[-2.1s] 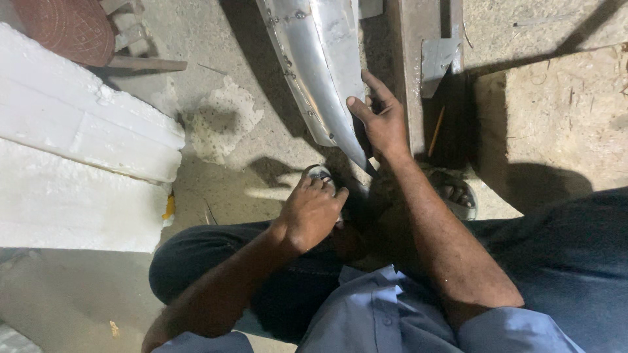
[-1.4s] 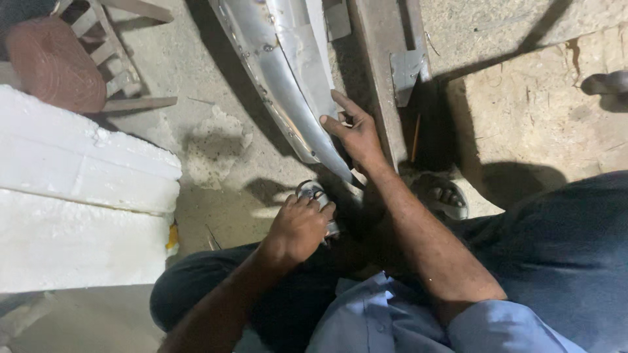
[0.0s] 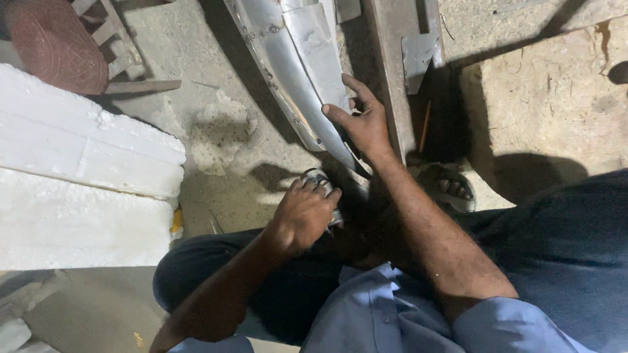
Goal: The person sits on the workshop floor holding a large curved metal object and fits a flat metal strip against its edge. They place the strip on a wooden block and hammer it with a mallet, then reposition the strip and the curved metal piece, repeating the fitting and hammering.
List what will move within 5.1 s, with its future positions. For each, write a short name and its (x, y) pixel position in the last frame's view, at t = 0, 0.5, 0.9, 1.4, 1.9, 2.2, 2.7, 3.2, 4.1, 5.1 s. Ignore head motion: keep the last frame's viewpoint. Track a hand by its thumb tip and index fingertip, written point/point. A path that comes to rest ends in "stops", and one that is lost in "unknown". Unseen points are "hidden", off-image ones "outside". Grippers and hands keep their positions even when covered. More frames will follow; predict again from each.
flat tapered metal strip: (326, 72) (325, 72) (325, 72) (324, 72) (325, 72) (324, 72) (324, 71) (325, 72) (325, 72) (310, 75)
left hand: (328, 210)/(331, 196) (329, 214)/(333, 189) (329, 212)/(332, 190) (329, 214)/(331, 190) (327, 213)/(329, 190) (327, 213)/(331, 190) (330, 214)/(331, 189) (329, 212)/(332, 190) (338, 246)/(332, 186) (317, 224)/(316, 214)
right hand: (326, 112)/(341, 78) (323, 110)/(342, 76) (324, 110)/(343, 76) (322, 111)/(343, 77) (323, 110)/(343, 75) (323, 111)/(342, 77) (323, 111)/(343, 77) (324, 111)/(342, 77) (329, 108)/(341, 78) (315, 115)/(329, 86)

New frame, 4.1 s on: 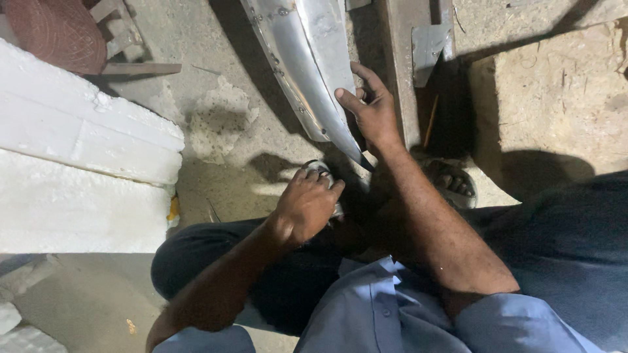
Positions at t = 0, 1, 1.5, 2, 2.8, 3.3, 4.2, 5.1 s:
flat tapered metal strip: (335, 59) (320, 61) (325, 63) (333, 66) (334, 65) (335, 67) (330, 57) (332, 58)
left hand: (342, 238)/(337, 177) (320, 215)/(320, 205) (320, 212)/(321, 199) (328, 212)/(328, 195) (325, 219)/(331, 187) (325, 213)/(333, 185) (327, 207)/(331, 184) (325, 212)/(328, 189)
right hand: (337, 97)/(350, 67) (323, 103)/(339, 74) (327, 99)/(339, 68) (327, 103)/(347, 66) stops

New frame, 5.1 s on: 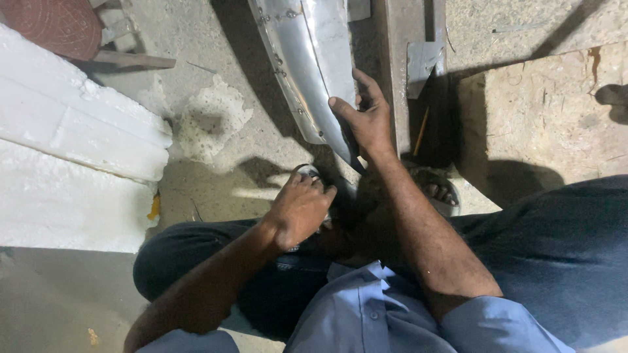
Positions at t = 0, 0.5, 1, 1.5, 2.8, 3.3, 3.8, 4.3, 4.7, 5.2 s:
flat tapered metal strip: (337, 62) (336, 62) (335, 61) (334, 61) (335, 63) (322, 70) (309, 73) (303, 78) (305, 76) (309, 74)
left hand: (321, 211)/(325, 189) (322, 215)/(324, 187) (324, 211)/(325, 188) (322, 216)/(327, 187) (325, 218)/(323, 191) (314, 211)/(316, 200) (304, 247)/(305, 223) (294, 263)/(300, 234) (300, 256)/(303, 231) (295, 257)/(299, 228)
right hand: (331, 105)/(354, 71) (331, 105)/(353, 72) (331, 103)/(351, 71) (330, 103)/(352, 69) (338, 104)/(351, 70) (322, 112)/(337, 74) (308, 118)/(320, 80) (304, 124)/(318, 84) (304, 120)/(320, 80) (308, 121)/(327, 81)

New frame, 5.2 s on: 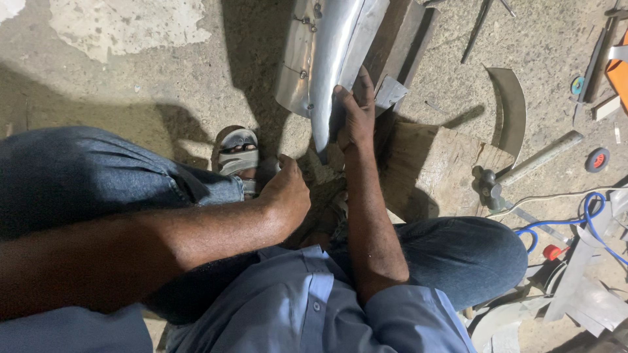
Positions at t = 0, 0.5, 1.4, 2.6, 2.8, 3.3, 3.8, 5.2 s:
flat tapered metal strip: (358, 49) (357, 50) (358, 55) (368, 57) (372, 61) (379, 64) (379, 64) (412, 75)
left hand: (268, 220)/(279, 190) (269, 215)/(281, 188) (273, 216)/(281, 188) (302, 203)/(304, 186) (302, 205)/(308, 186) (303, 203)/(315, 185) (303, 201)/(317, 186) (333, 166)/(329, 146)
right hand: (337, 90)/(360, 65) (338, 89)/(360, 63) (341, 88)/(362, 63) (352, 93)/(371, 68) (356, 94)/(374, 69) (363, 97)/(381, 74) (363, 97)/(384, 71) (396, 109)/(408, 83)

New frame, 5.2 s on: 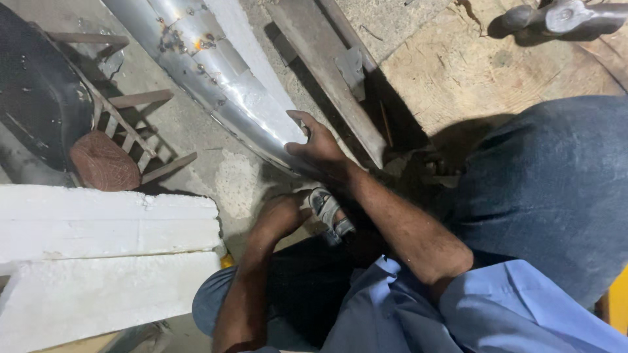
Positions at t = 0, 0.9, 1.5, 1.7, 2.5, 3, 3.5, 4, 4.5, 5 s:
flat tapered metal strip: (272, 116) (267, 125) (270, 100) (246, 116) (251, 151) (237, 188) (244, 200) (241, 209) stops
left hand: (311, 212)/(307, 195) (301, 223)/(298, 200) (291, 235)/(287, 222) (287, 249)/(279, 231) (265, 228)/(261, 205) (256, 213)/(265, 200) (227, 210)/(246, 195) (216, 212)/(232, 193) (224, 209)/(238, 199) (222, 215)/(238, 201)
right hand: (285, 150)/(286, 113) (283, 155)/(283, 118) (287, 137)/(295, 106) (266, 150)/(268, 119) (282, 180)/(275, 160) (260, 219)/(257, 195) (271, 227)/(269, 204) (271, 252)/(262, 235) (270, 237)/(268, 213) (275, 233)/(266, 214)

